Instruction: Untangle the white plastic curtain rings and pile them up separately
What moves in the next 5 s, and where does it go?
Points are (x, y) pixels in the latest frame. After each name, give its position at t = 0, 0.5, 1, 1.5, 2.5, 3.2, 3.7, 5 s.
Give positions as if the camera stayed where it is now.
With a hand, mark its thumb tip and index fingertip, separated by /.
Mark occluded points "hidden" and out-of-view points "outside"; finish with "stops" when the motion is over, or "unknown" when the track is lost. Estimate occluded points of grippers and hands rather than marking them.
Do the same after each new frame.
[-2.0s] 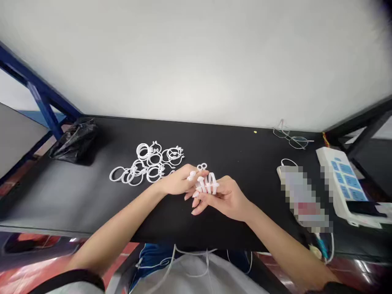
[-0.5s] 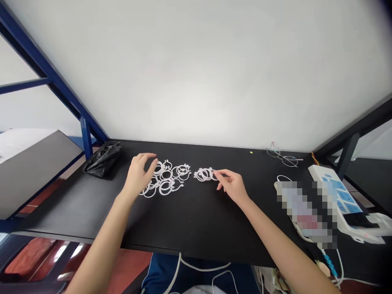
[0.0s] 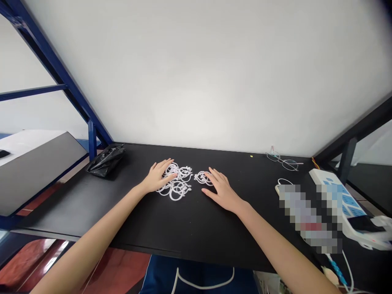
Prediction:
small bunch of white curtain rings: (203, 177) (218, 174) (216, 176) (218, 179) hidden hidden hidden hidden
large pile of white curtain rings: (175, 179) (201, 184) (200, 181) stops
left hand: (175, 174)/(174, 160) (206, 172)/(203, 158) (200, 201)/(202, 165) (202, 182)/(202, 167) (203, 180)/(205, 177) (203, 181)/(204, 174) (204, 197)/(204, 181) (200, 186)/(200, 181)
right hand: (203, 189)/(203, 173) (220, 178)/(217, 171) (214, 170)/(213, 168) (213, 177)/(213, 175) (204, 185)/(205, 186) (207, 183)/(207, 183) (204, 190)/(202, 187) (207, 189)/(208, 193)

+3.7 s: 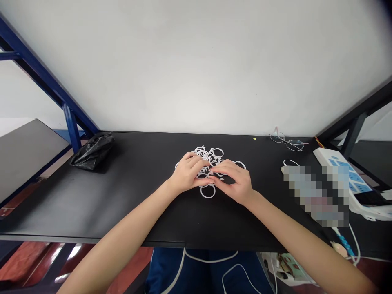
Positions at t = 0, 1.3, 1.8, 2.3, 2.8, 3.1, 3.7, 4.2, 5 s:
left hand: (213, 184)/(210, 167) (207, 173)/(206, 168) (204, 168)/(208, 168) stops
right hand: (212, 177)/(211, 174) (215, 175)/(216, 180) (212, 175)/(212, 180) (213, 175)/(214, 181) (213, 175)/(219, 185) (213, 176)/(220, 186) stops

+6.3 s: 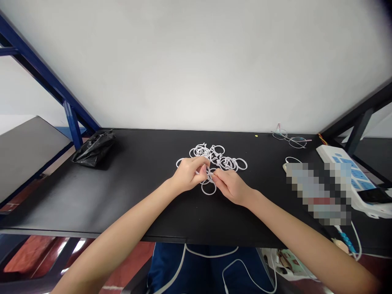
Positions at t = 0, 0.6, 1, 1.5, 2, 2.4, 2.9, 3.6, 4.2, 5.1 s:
white plastic curtain ring: (203, 169) (204, 169) (202, 169) (182, 150) (167, 148) (162, 149) (160, 152) stops
white plastic curtain ring: hidden hidden hidden (183, 163) (183, 163) (183, 163) (183, 163) (184, 159) (188, 152) (198, 162)
left hand: (205, 166)/(208, 170) (205, 166)/(208, 169) (205, 166)/(207, 168) (188, 148)/(185, 148) (173, 147)/(167, 147) (168, 147)/(165, 149) (182, 157)/(187, 155) (185, 159)/(189, 160) (195, 151)/(194, 151) (207, 159)/(202, 164)
right hand: (213, 177)/(221, 185) (212, 176)/(222, 185) (212, 176)/(221, 185) (212, 174)/(211, 178) (210, 177)/(209, 181) (209, 178)/(208, 182) (209, 177)/(208, 181) (208, 177)/(208, 181) (208, 178)/(208, 182) (207, 176)/(211, 178)

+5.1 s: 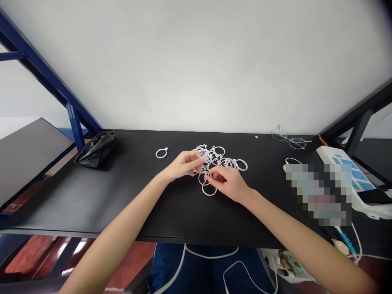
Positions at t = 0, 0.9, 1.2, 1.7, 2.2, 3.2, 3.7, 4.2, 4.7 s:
white plastic curtain ring: (198, 163) (201, 164) (201, 164) (202, 163) (202, 169) (202, 168) (201, 168) (201, 170) (201, 173)
left hand: (207, 160)/(202, 165) (205, 157)/(202, 163) (206, 158)/(204, 158) (208, 174)/(210, 161) (208, 177)/(207, 167) (216, 168)/(207, 172) (214, 167)/(207, 173) (213, 165)/(208, 172) (207, 162)/(207, 174)
right hand: (207, 177)/(211, 179) (212, 171)/(211, 172) (212, 171)/(213, 172) (212, 172)/(212, 174) (213, 172)/(213, 176) (217, 169)/(216, 176) (213, 174)/(216, 182) stops

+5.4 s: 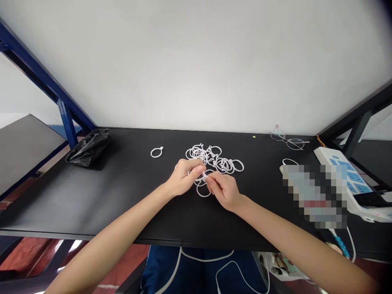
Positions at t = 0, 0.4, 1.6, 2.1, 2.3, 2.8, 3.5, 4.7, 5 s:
white plastic curtain ring: (196, 174) (202, 175) (168, 151) (170, 156) stops
white plastic curtain ring: hidden hidden (181, 170) (181, 170) (181, 168) (186, 159) (202, 167) stops
left hand: (202, 165)/(202, 177) (211, 174)/(203, 180) (175, 151)/(174, 152) (178, 156)/(184, 149) (180, 165)/(183, 160) (188, 159)/(184, 158) (205, 170)/(205, 168) (204, 163)/(204, 166) (205, 163)/(204, 165)
right hand: (208, 179)/(208, 187) (208, 178)/(208, 186) (206, 178)/(205, 181) (209, 173)/(209, 175) (207, 174)/(208, 177) (207, 174)/(207, 176) (211, 170)/(204, 160) (206, 176)/(206, 176) (208, 174)/(207, 176)

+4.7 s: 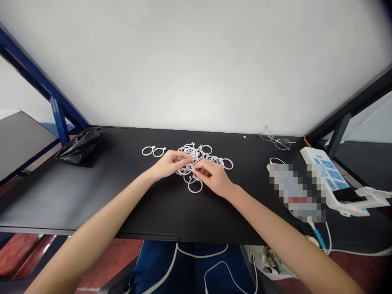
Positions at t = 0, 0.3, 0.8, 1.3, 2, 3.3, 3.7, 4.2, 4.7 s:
left hand: (193, 160)/(193, 164) (194, 160)/(194, 163) (194, 157)/(195, 162) (193, 156)/(195, 163) (195, 163)/(194, 160) (196, 169)/(191, 163) stops

